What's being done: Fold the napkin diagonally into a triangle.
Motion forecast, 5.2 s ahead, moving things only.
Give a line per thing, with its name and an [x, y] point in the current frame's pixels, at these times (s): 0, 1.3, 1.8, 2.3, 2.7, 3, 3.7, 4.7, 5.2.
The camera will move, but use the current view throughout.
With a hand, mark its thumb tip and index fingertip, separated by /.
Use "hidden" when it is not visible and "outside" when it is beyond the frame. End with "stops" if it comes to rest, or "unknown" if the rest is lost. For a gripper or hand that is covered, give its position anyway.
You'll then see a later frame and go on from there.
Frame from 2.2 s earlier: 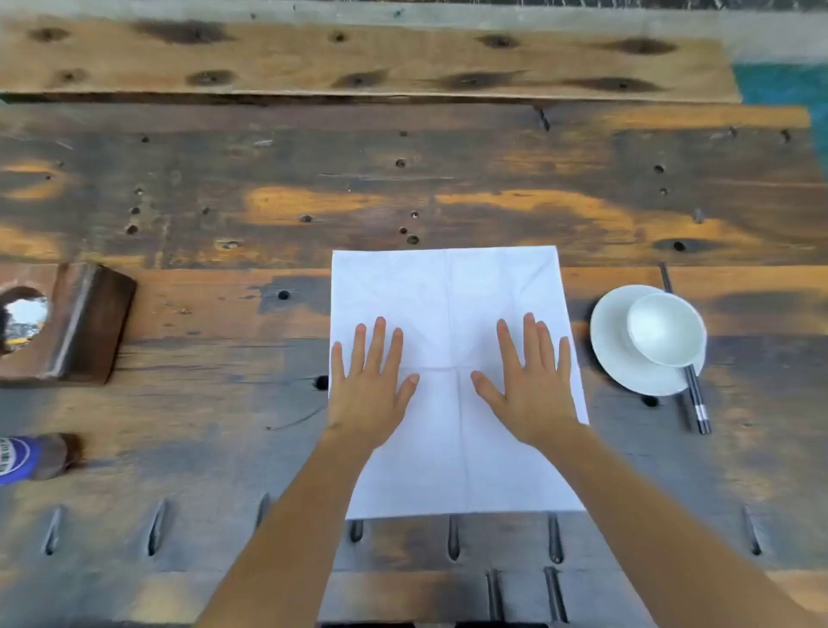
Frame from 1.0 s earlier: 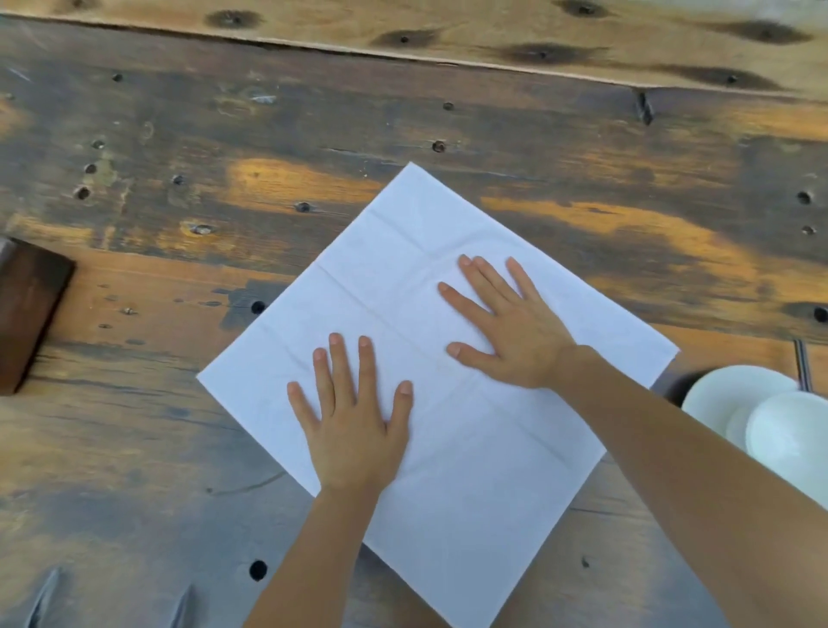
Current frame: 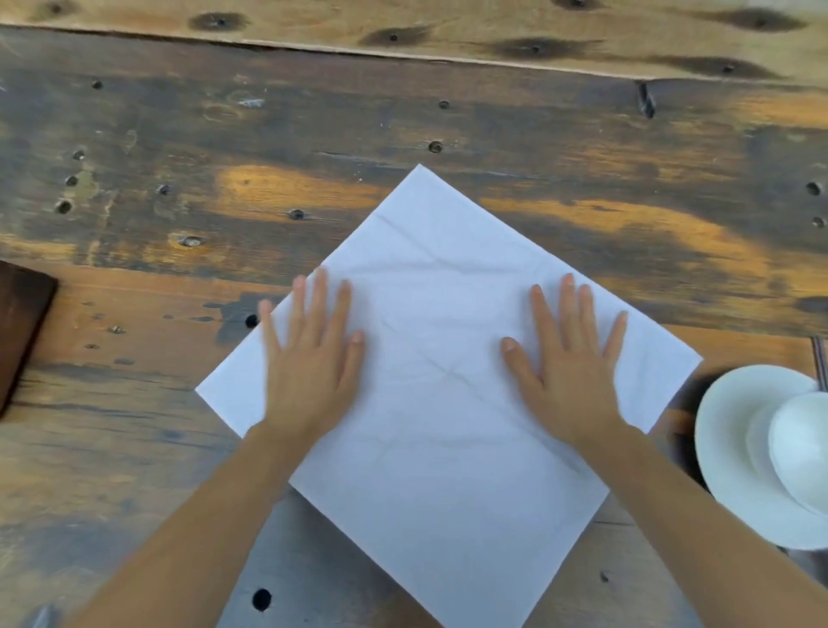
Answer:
white cloth napkin: [446, 375] [460, 399] [453, 388] [449, 385] [450, 387] [451, 393] [446, 439] [429, 351] [419, 340]
left hand: [355, 333]/[344, 287] [483, 324]/[475, 272] [425, 381]/[406, 321] [307, 385]/[286, 336] [427, 578]/[439, 534] outside/[425, 613] [400, 617]/[409, 616] [380, 229]/[373, 242] [365, 228]/[351, 246]
right hand: [515, 338]/[540, 289] [410, 528]/[443, 460] [448, 436]/[467, 378] [565, 379]/[592, 324] [486, 576]/[466, 514] outside outside/[476, 616] [464, 227]/[476, 251] [455, 228]/[477, 250]

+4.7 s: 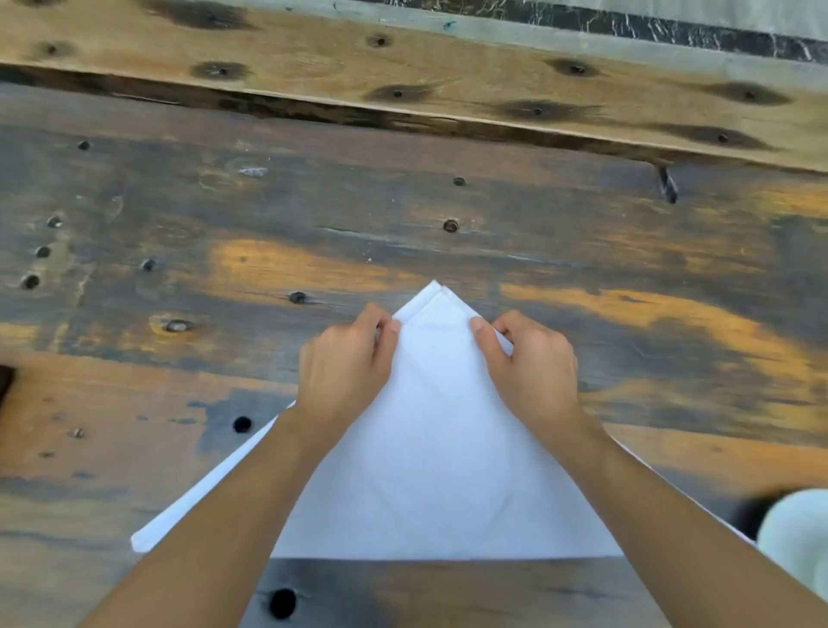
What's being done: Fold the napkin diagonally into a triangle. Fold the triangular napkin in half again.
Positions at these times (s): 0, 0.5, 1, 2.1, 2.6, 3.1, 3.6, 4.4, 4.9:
white cloth napkin: [442, 453] [431, 442] [438, 443] [416, 463] [432, 430] [448, 428] [444, 422] stops
left hand: [392, 320]/[382, 332] [375, 316]/[359, 337] [383, 309]/[366, 329] [368, 459]/[362, 396] [360, 439]/[351, 376] [422, 490]/[411, 420] [247, 532]/[237, 465] [174, 598]/[159, 520] [185, 590]/[161, 513]
right hand: [484, 320]/[497, 345] [474, 320]/[498, 344] [489, 326]/[505, 347] [417, 398]/[442, 357] [544, 453]/[570, 397] [556, 454]/[582, 398] [557, 456]/[584, 398] [128, 599]/[195, 501] [114, 594]/[176, 502]

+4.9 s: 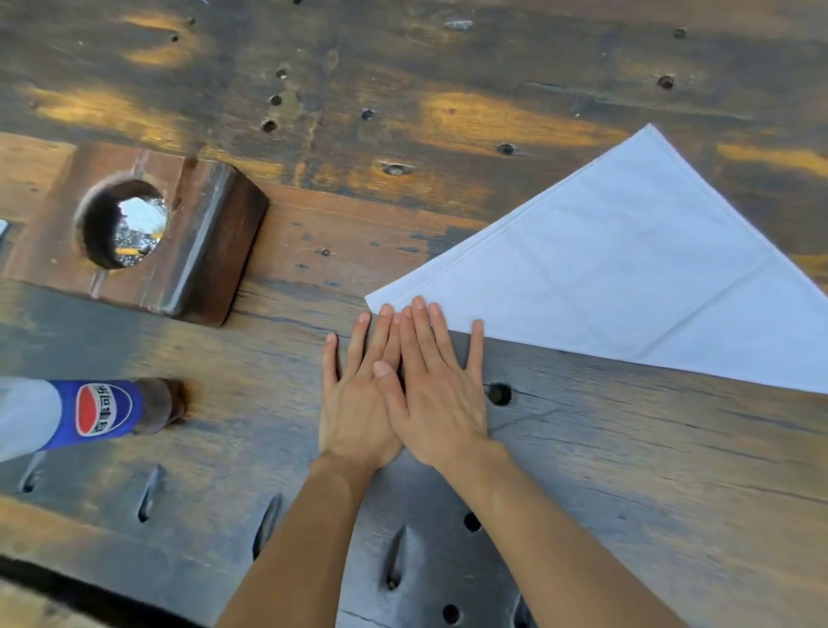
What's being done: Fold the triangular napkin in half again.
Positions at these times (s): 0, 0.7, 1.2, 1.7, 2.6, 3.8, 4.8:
white cloth napkin: [640, 272] [640, 272] [633, 273] [628, 268] [615, 261] [591, 259] [586, 260]
left hand: [408, 382]/[393, 319] [413, 369]/[393, 315] [415, 370]/[393, 317] [416, 369]/[393, 315] [415, 370]/[394, 317] [411, 364]/[380, 316] [405, 361]/[364, 314]
right hand: [384, 359]/[410, 309] [444, 374]/[479, 322] [510, 392]/[549, 340] [514, 383]/[553, 327] [697, 398]/[749, 349] [785, 389]/outside [819, 371]/outside

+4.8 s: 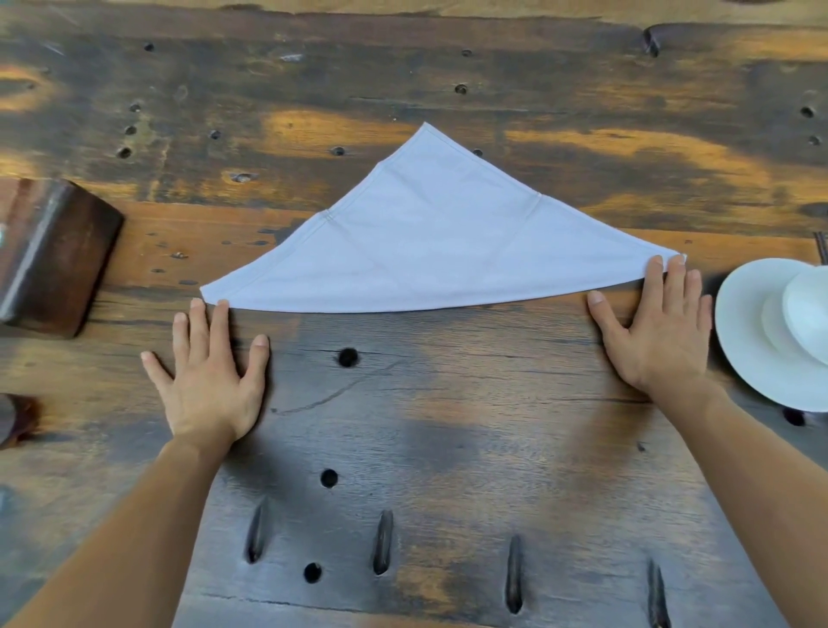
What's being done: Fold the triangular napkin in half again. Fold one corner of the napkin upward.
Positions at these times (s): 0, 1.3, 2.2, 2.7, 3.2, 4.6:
white cloth napkin: [431, 240] [439, 234] [593, 303] [580, 300] [591, 302] [558, 263]
left hand: [256, 339]/[218, 304] [413, 246]/[405, 205] [584, 322]/[574, 276] [571, 436]/[577, 406] [556, 443]/[578, 401] [506, 326]/[499, 311]
right hand: [598, 293]/[658, 260] [543, 263]/[578, 229] [589, 444]/[624, 399] [631, 450]/[666, 437] [663, 438]/[674, 390] [633, 269]/[660, 250]

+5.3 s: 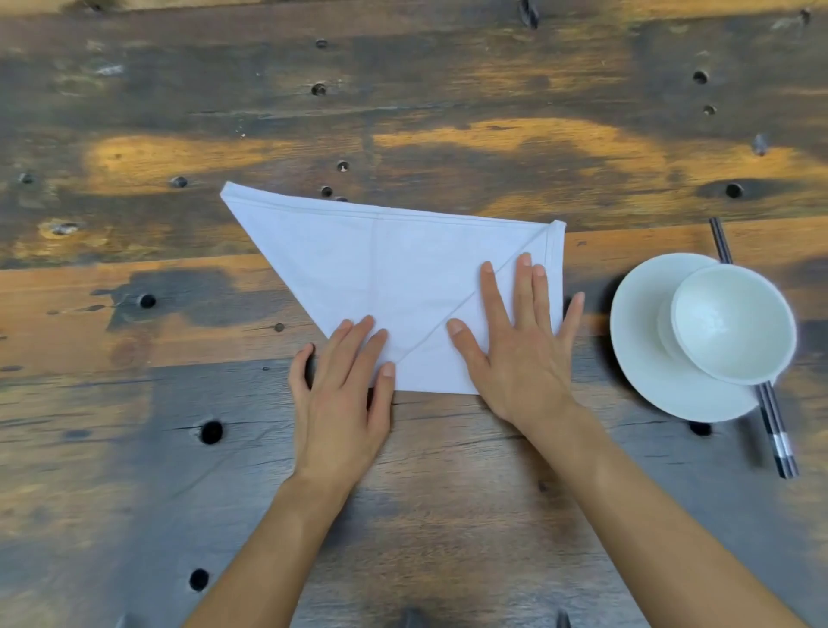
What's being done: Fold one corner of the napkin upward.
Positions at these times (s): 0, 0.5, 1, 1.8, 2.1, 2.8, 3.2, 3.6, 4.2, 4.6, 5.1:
white cloth napkin: [427, 291] [414, 282] [422, 283] [414, 280] [418, 281] [422, 285] [422, 285] [422, 285] [421, 282] [406, 295] [389, 356]
left hand: [383, 366]/[382, 337] [373, 363]/[345, 315] [376, 358]/[346, 313] [371, 365]/[334, 306] [370, 365]/[340, 310] [402, 436]/[386, 369] [403, 421]/[384, 363] [404, 422]/[385, 364] [406, 425]/[394, 371] [390, 418]/[368, 375] [357, 452]/[295, 368]
right hand: [460, 321]/[491, 265] [376, 415]/[384, 333] [495, 273]/[527, 212] [463, 334]/[470, 258] [497, 265]/[522, 210] [362, 434]/[402, 352] [455, 432]/[503, 354] [473, 428]/[527, 355] [465, 429]/[511, 354] [477, 467]/[515, 395] [299, 540]/[338, 440]

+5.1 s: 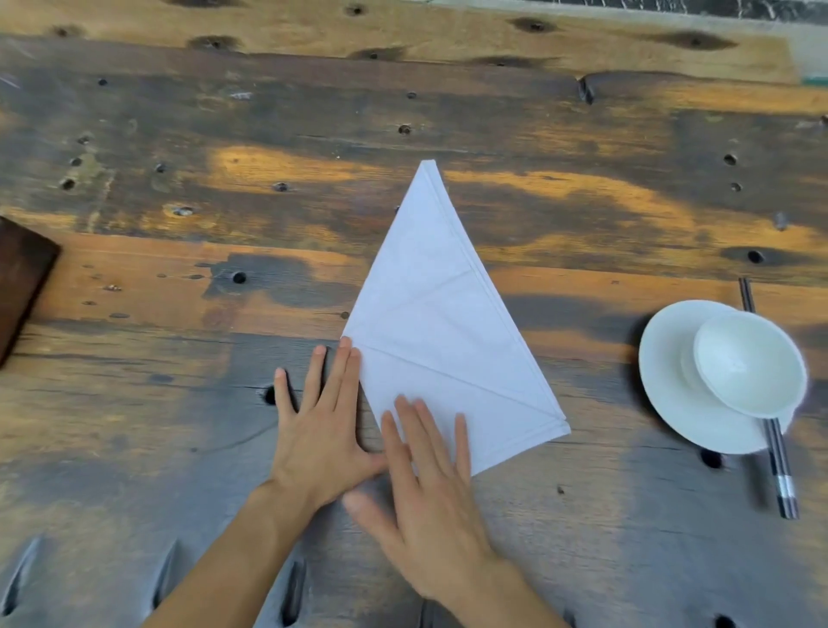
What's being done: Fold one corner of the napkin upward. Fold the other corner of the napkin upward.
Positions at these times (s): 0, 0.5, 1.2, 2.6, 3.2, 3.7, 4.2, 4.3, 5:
white cloth napkin: [440, 350] [440, 347] [445, 362] [462, 398] [459, 385] [466, 365] [464, 356] [465, 351] [466, 399]
left hand: [398, 432]/[354, 351] [413, 468]/[365, 356] [427, 492]/[360, 347] [444, 315]/[424, 275] [501, 235]/[487, 225] [523, 209]/[525, 204] [505, 216]/[498, 213] [497, 223]/[492, 219] [368, 333]/[377, 321]
right hand: [351, 487]/[387, 415] [362, 434]/[390, 360] [521, 503]/[541, 423] [521, 345]/[531, 321] [516, 262]/[534, 235] [526, 198]/[546, 204] [521, 189]/[526, 182] [524, 184]/[522, 181] [588, 387]/[582, 376]

